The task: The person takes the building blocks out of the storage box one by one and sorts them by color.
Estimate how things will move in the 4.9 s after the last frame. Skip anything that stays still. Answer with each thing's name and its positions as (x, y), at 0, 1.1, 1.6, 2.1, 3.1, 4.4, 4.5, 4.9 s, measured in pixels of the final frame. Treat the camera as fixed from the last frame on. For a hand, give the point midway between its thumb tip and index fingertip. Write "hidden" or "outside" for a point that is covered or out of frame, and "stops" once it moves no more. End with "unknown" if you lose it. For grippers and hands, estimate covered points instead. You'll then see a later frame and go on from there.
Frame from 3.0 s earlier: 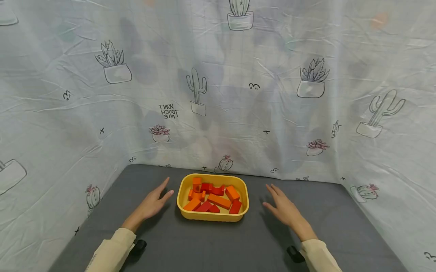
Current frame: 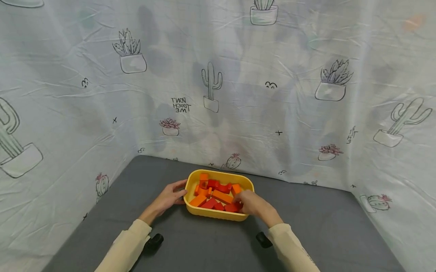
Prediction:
thick red rectangular block: (233, 207) (246, 195) (263, 185) (265, 190) stops
right hand: (233, 210) (249, 196) (266, 187) (268, 191) (269, 195) (266, 187) (265, 186) (253, 186)

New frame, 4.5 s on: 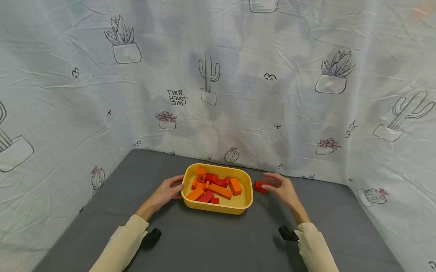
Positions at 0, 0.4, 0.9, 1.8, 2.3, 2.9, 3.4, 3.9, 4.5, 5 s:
small red cube block: (215, 201) (215, 201) (215, 201) (215, 201) (215, 201) (217, 198) (221, 194) (231, 186) (252, 182) (265, 182)
right hand: (262, 181) (250, 181) (231, 190) (211, 203) (212, 203) (214, 200) (219, 196) (229, 188) (252, 184) (265, 183)

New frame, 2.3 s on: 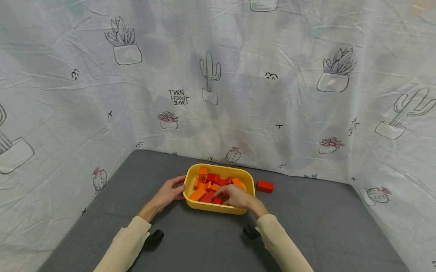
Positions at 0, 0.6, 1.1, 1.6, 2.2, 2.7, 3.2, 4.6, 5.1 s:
small red cube block: (217, 201) (219, 198) (222, 194) (233, 186) (254, 182) (267, 181) (277, 184) (278, 188) (278, 188)
right hand: (214, 204) (216, 200) (220, 196) (231, 188) (254, 183) (267, 183) (277, 184) (279, 189) (279, 189)

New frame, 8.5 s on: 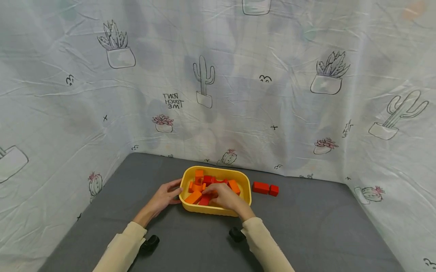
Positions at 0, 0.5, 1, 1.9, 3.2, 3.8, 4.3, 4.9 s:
flat red rectangular block: (204, 200) (205, 201) (207, 201) (216, 199) (249, 185) (272, 186) (283, 188) (289, 194)
right hand: (203, 200) (204, 202) (206, 203) (216, 199) (252, 187) (274, 187) (286, 191) (291, 196)

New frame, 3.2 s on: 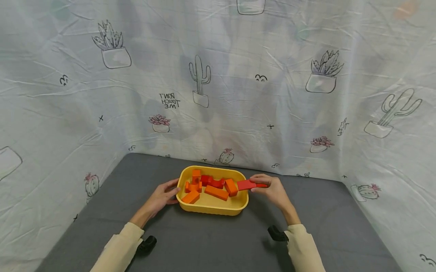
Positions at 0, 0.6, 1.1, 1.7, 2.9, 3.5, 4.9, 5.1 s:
flat red rectangular block: (246, 184) (268, 184) (280, 187) (285, 192) stops
right hand: (248, 186) (271, 186) (283, 189) (288, 194) (287, 199) (288, 188) (245, 178) (237, 179)

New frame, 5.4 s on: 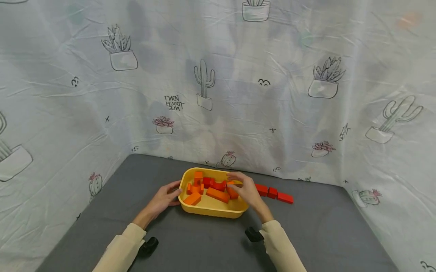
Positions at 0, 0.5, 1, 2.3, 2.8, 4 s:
red arch block: (219, 186) (219, 186) (219, 185) (218, 180) (226, 181) (258, 178)
right hand: (225, 181) (217, 181) (218, 186) (219, 182) (227, 182) (261, 179)

